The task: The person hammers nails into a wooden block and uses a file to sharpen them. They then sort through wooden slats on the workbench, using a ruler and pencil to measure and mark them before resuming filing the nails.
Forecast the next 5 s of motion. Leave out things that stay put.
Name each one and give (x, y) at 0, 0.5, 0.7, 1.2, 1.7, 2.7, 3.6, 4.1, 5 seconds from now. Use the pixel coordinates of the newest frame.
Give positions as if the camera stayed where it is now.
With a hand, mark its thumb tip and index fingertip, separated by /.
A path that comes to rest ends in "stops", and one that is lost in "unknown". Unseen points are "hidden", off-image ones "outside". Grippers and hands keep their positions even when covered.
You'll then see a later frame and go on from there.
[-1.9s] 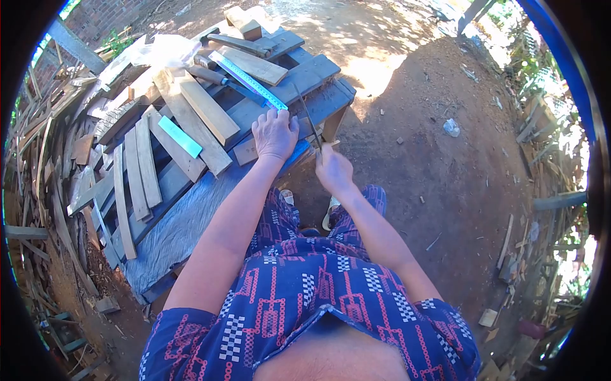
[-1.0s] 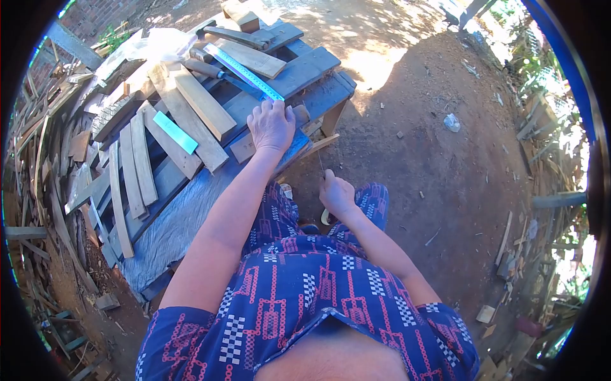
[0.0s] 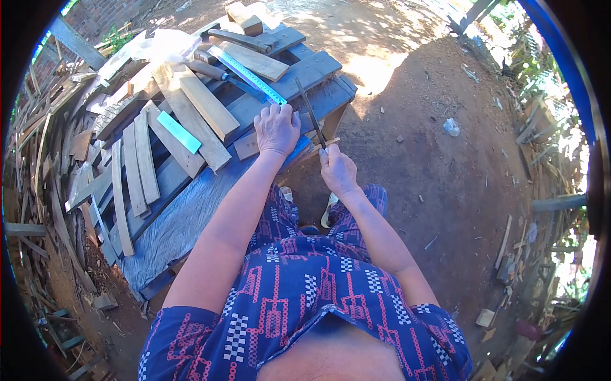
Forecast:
long thin metal file: (313, 118) (322, 143) (307, 105) (308, 109) (308, 110) (317, 131) (326, 160) (319, 140) (313, 119)
right hand: (321, 152)/(329, 155) (329, 183)/(336, 185) (315, 135)/(321, 138) (317, 138)/(323, 141) (320, 144)/(325, 146) (326, 164)/(331, 164) (330, 186)/(336, 187) (326, 176)/(332, 175) (320, 148)/(322, 146)

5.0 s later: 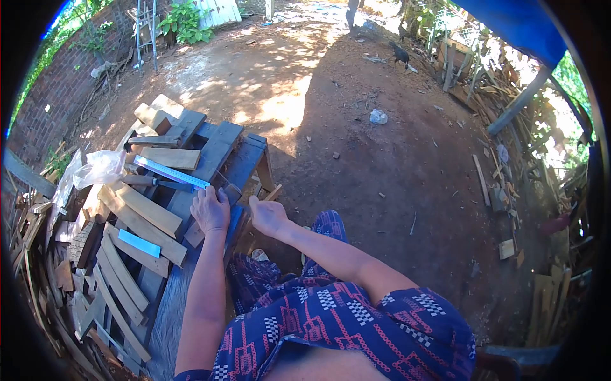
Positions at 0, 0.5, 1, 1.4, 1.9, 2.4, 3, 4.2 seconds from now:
long thin metal file: (237, 188) (261, 220) (259, 208) (259, 208) (248, 201) (245, 199) (245, 183) (242, 190)
right hand: (254, 209)/(256, 206) (272, 239)/(278, 237) (277, 235)/(286, 231) (280, 233)/(286, 230) (266, 221)/(270, 219) (265, 223)/(270, 219) (267, 212)/(273, 211) (262, 215)/(267, 212)

